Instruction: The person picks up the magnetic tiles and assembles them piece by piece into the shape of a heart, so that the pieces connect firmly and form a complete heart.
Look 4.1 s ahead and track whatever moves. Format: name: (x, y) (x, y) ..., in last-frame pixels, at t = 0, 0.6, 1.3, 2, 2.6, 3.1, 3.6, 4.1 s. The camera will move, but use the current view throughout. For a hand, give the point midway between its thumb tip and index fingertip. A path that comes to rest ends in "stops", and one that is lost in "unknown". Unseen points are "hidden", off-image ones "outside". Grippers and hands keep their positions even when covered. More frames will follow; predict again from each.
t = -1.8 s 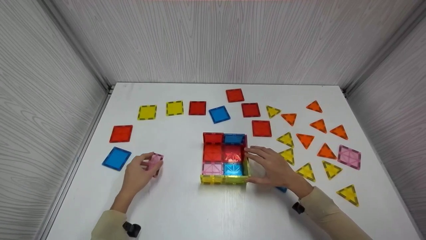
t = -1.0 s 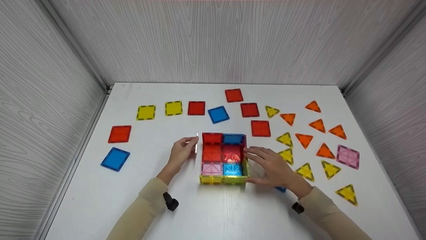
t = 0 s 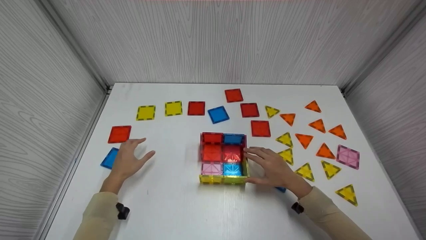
blue square tile: (112, 159) (118, 157) (168, 159) (199, 168) stops
left hand: (147, 143) (122, 151) (168, 148) (199, 153) (200, 146) (197, 143) (144, 130) (122, 129)

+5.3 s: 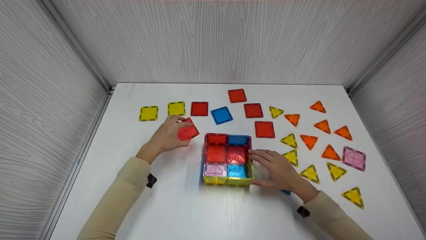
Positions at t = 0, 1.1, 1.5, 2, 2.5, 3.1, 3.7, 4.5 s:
red square tile: (187, 130) (217, 144) stops
yellow square tile: (148, 113) (148, 113) (148, 113) (148, 113) (148, 113) (150, 117) (151, 122) (166, 116)
left hand: (189, 130) (219, 147) (219, 146) (207, 132) (167, 117) (162, 123) (153, 118) (167, 113)

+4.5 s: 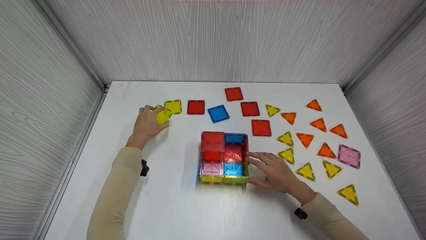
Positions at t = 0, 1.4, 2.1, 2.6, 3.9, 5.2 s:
yellow square tile: (162, 115) (236, 143) stops
yellow square tile: (173, 107) (173, 107) (173, 107) (173, 107) (173, 116) (204, 147)
left hand: (163, 112) (238, 146) (227, 131) (185, 111) (176, 116) (205, 150)

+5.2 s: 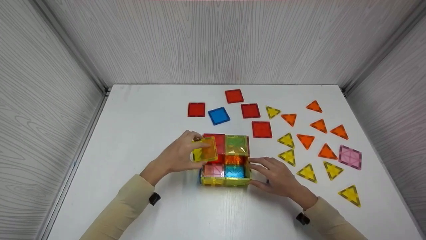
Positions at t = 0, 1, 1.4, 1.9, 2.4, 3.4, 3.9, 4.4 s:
yellow square tile: (205, 149) (213, 166) stops
red square tile: (196, 109) (196, 109) (196, 109) (196, 109) (190, 116) (188, 123) (194, 126) (222, 152)
left hand: (206, 152) (212, 163) (198, 129) (193, 117) (187, 124) (187, 122) (193, 126) (222, 152)

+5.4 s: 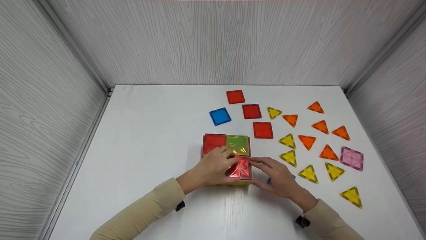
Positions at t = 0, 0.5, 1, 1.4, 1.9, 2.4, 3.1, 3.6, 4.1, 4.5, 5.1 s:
multicolored magnetic tile box: (226, 160) (223, 159) (199, 149) (180, 139) (174, 136) (153, 130) (145, 128) stops
red square tile: (214, 143) (212, 142) (188, 133) (169, 123) (164, 121) (142, 115) (135, 114) stops
yellow square tile: (238, 145) (234, 144) (210, 134) (191, 124) (185, 121) (163, 115) (156, 114) stops
yellow square tile: (213, 165) (212, 164) (188, 154) (168, 143) (162, 140) (139, 133) (129, 131) stops
red square tile: (238, 167) (235, 166) (209, 154) (189, 143) (183, 140) (160, 133) (154, 132) stops
yellow triangle tile: (290, 157) (290, 157) (290, 157) (290, 157) (290, 157) (290, 157) (290, 157) (287, 156) (283, 155) (256, 152) (215, 150)
left hand: (237, 167) (216, 164) (194, 155) (173, 144) (168, 140) (145, 134) (154, 130) (161, 131) stops
right hand: (246, 169) (242, 167) (217, 155) (195, 143) (190, 142) (167, 135) (192, 140) (272, 148) (276, 153) (249, 150) (212, 149)

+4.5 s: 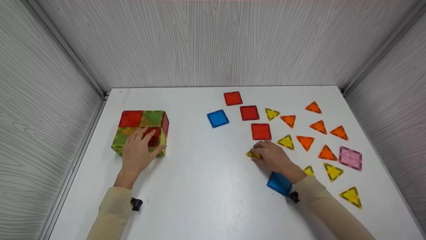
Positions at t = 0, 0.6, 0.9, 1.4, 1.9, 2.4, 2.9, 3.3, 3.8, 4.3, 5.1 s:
yellow triangle tile: (255, 154) (214, 153) (214, 153) (214, 153) (214, 154) (212, 155) (214, 155) stops
yellow triangle tile: (286, 142) (286, 142) (286, 142) (286, 142) (286, 141) (250, 150) (228, 154) stops
yellow triangle tile: (272, 114) (272, 114) (272, 114) (272, 114) (272, 114) (272, 114) (272, 114) (272, 114) (271, 114) (270, 113) (249, 144)
left hand: (157, 135) (157, 135) (166, 135) (209, 148) (213, 152) (211, 153) (214, 153) stops
right hand: (248, 152) (210, 152) (224, 147) (278, 140) (281, 139) (246, 146) (224, 152) (229, 145) (266, 114) (266, 114) (244, 143)

